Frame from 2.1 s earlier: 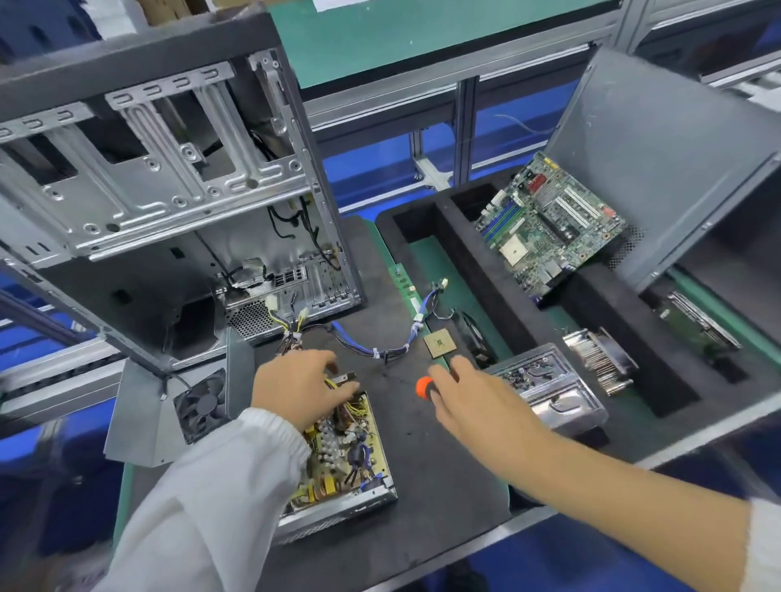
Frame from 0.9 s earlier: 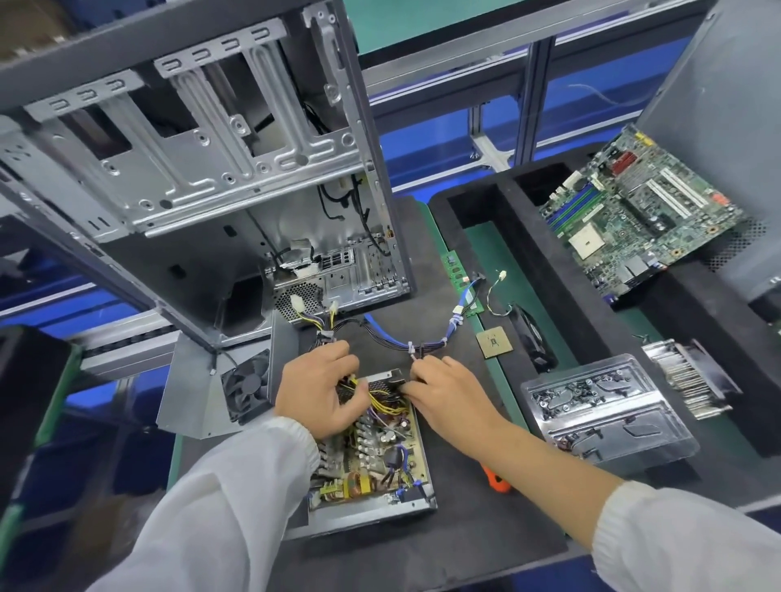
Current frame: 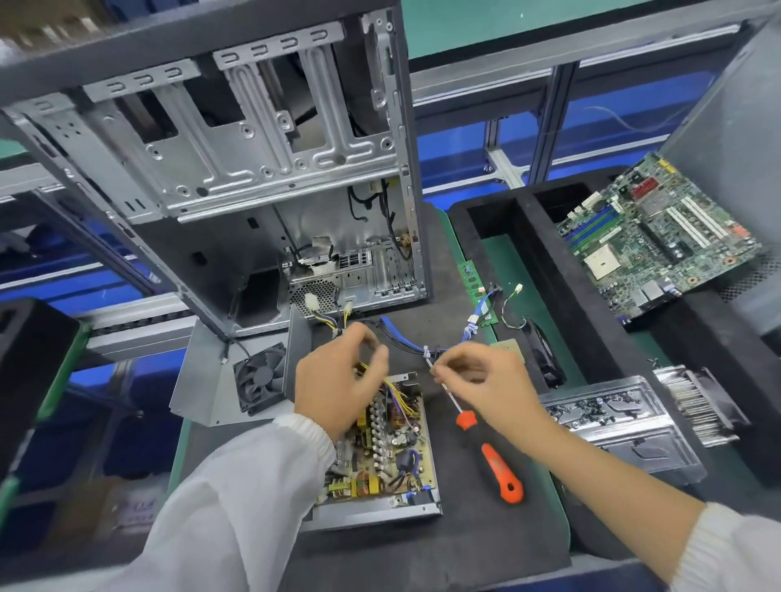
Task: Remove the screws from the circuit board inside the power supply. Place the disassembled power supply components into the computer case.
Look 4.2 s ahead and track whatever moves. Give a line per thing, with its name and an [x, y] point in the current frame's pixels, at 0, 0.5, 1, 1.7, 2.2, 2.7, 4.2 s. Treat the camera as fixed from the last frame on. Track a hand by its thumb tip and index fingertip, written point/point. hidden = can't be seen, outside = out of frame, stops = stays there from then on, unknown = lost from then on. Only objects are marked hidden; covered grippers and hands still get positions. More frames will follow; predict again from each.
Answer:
power supply circuit board with wires: [376, 449] [376, 449] [383, 439] [379, 426] [385, 421] [393, 414] [489, 277]
power supply metal base tray: [376, 500] [376, 500] [376, 500] [376, 500] [373, 498] [381, 487] [374, 428]
left hand: [382, 342]/[378, 351] [287, 399]/[308, 385] [167, 477]/[211, 456] [248, 441]/[252, 422] [324, 448]/[316, 419] [307, 464]/[284, 418] [322, 473]/[302, 512]
right hand: [440, 371]/[438, 371] [286, 438]/[272, 436] [314, 428]/[289, 443] [349, 440]/[373, 411] [371, 430]/[378, 430] [384, 411]/[402, 425] [513, 286]/[497, 344]

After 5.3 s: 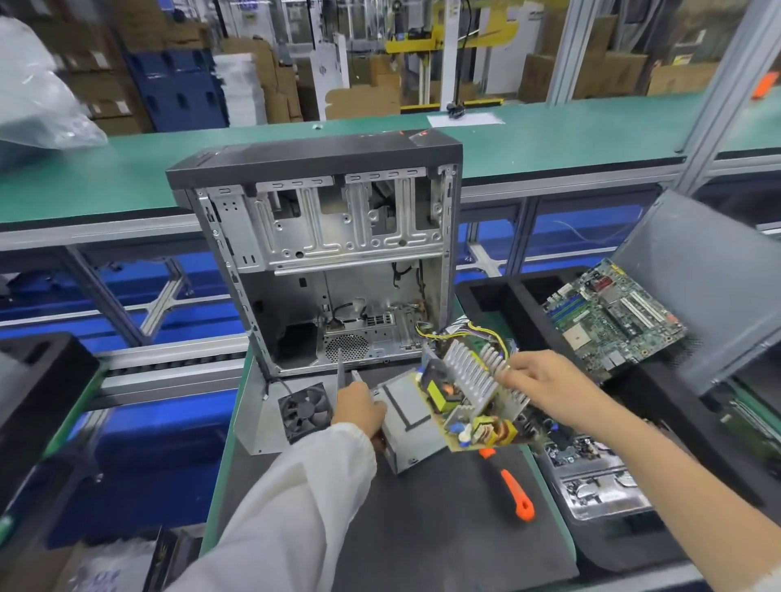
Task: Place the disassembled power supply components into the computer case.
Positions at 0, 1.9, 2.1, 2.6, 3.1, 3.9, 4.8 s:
orange and black screwdriver: [492, 460] [488, 452] [507, 467] [470, 371] [483, 366] [504, 377] [410, 463]
power supply circuit board with wires: [470, 397] [414, 496] stops
power supply metal base tray: [405, 417] [406, 402] [403, 403] [406, 403] [407, 403] [392, 405] [392, 405]
metal cover with black fan: [290, 411] [290, 411] [290, 411] [290, 411] [290, 411] [278, 410] [283, 447]
left hand: [374, 403]/[371, 412] [359, 379]/[348, 378] [357, 379]/[347, 377] [360, 379]/[353, 381] [362, 379]/[351, 376] [350, 357]/[339, 347] [213, 413]/[220, 413]
right hand: [493, 374]/[522, 392] [477, 450]/[495, 437] [493, 473]/[506, 463] [432, 355]/[446, 357] [450, 350]/[448, 335] [476, 356]/[474, 347] [387, 424]/[385, 423]

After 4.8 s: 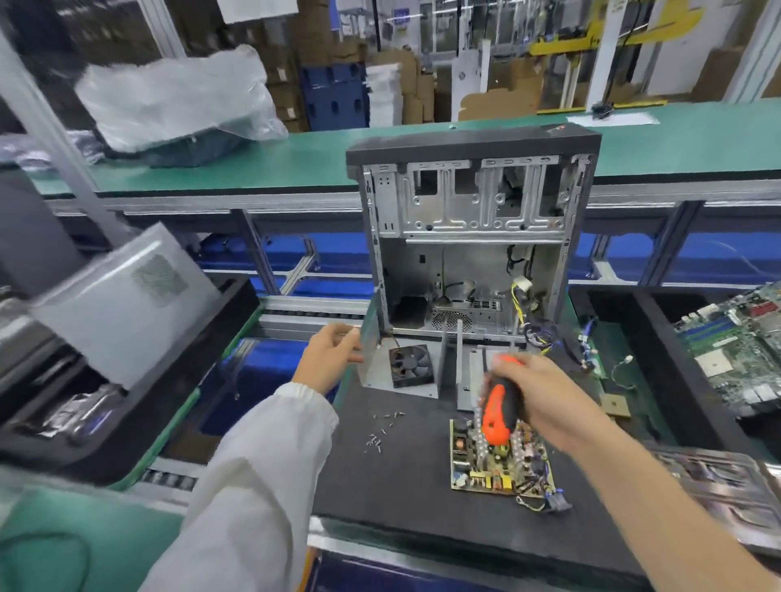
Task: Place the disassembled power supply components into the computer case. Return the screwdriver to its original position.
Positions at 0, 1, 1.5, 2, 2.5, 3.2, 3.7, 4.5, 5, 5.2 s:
orange and black screwdriver: [504, 397] [296, 551] [324, 551] [410, 502] [672, 470] [763, 416] [736, 390] [724, 389] outside outside
metal cover with black fan: [400, 364] [305, 391] [305, 391] [305, 391] [305, 391] hidden hidden hidden hidden hidden
left hand: [354, 329]/[357, 333] [281, 565]/[257, 567] [280, 561]/[260, 549] [395, 459]/[392, 497] [676, 464]/[661, 473] [760, 407]/[746, 427] [746, 383]/[727, 399] [711, 376]/[706, 380] [679, 376]/[681, 373] [760, 415]/[726, 405]
right hand: [487, 366]/[486, 365] [279, 548]/[284, 551] [306, 544]/[308, 553] [389, 503]/[389, 497] [666, 492]/[645, 459] [756, 434]/[779, 442] [725, 406]/[734, 402] [712, 400]/[727, 403] outside outside

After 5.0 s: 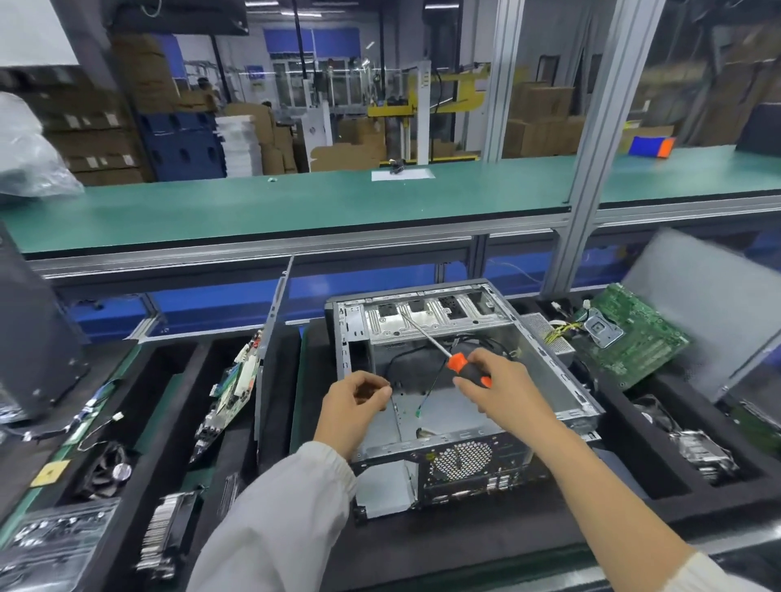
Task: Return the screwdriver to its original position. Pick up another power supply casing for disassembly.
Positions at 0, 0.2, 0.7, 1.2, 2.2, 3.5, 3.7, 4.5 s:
orange and black screwdriver: [459, 364] [487, 365] [519, 344] [503, 301] [499, 298] [509, 271] [494, 282] [488, 282]
open black computer case: [458, 391] [458, 391] [463, 376] [450, 349] [446, 342] [421, 241] [405, 256] [400, 260]
left hand: [388, 389]/[389, 387] [440, 409]/[427, 405] [456, 441]/[422, 434] [444, 399]/[401, 397] [370, 324]/[343, 309] [338, 287]/[319, 259] [334, 305]/[321, 276] [329, 298]/[317, 271]
right hand: [454, 378]/[463, 372] [485, 378]/[494, 370] [520, 355]/[524, 347] [504, 312]/[516, 305] [500, 304]/[511, 303] [498, 281]/[512, 259] [483, 291]/[494, 269] [478, 286]/[490, 264]

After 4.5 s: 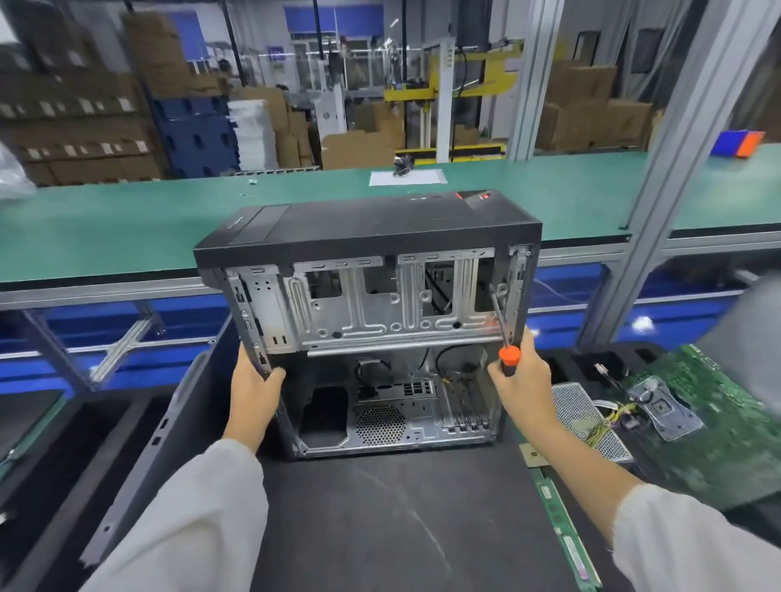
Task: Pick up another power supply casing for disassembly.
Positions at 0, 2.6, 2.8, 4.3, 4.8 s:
orange and black screwdriver: [509, 356] hidden [422, 523] outside outside
closed gray power supply box: [586, 424] [614, 417] [637, 392] [279, 562] [346, 587]
right hand: [493, 362]/[513, 328] [605, 393]/[631, 370] [666, 369]/[669, 369] [442, 381]/[424, 362] [463, 459]/[464, 428]

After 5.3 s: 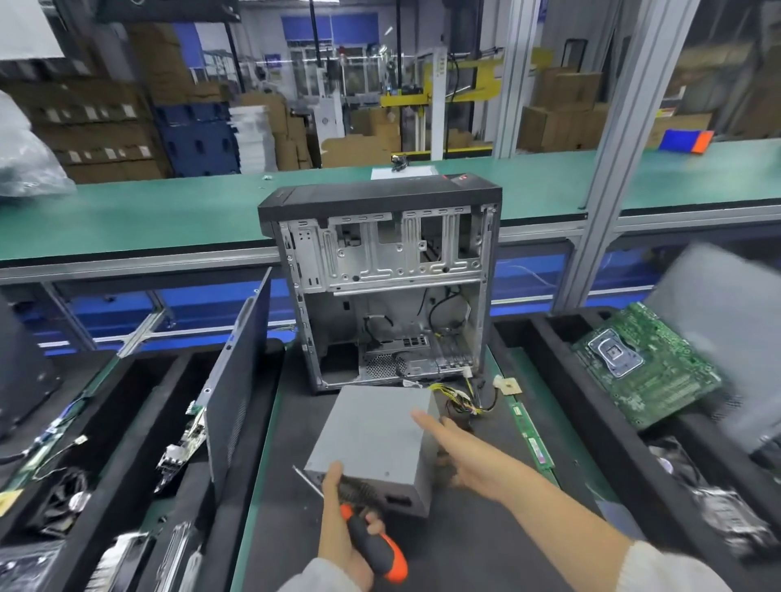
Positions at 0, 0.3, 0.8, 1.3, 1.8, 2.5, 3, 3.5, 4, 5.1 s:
orange and black screwdriver: [351, 519] [344, 491] [325, 474] [342, 468] [346, 409] [414, 342] [401, 350] [377, 353] [388, 351] [392, 349]
closed gray power supply box: [376, 447] [379, 416] [414, 441] [419, 457] [400, 475] [423, 453] [422, 453] [422, 454] [430, 452] [430, 452]
left hand: [352, 446]/[383, 481] [341, 435]/[360, 452] [340, 439]/[349, 449] [374, 475]/[370, 477] [350, 378]/[368, 384] [390, 425]/[388, 406] [391, 421]/[387, 402] [390, 422]/[386, 404] [389, 381]/[403, 387] [389, 384]/[401, 393]
right hand: [410, 414]/[423, 422] [405, 405]/[415, 396] [440, 422]/[448, 406] [456, 433]/[449, 422] [372, 452]/[363, 397] [402, 306]/[412, 316] [387, 317]/[395, 322] [351, 330]/[371, 333] [359, 329]/[391, 314] [369, 328]/[386, 317]

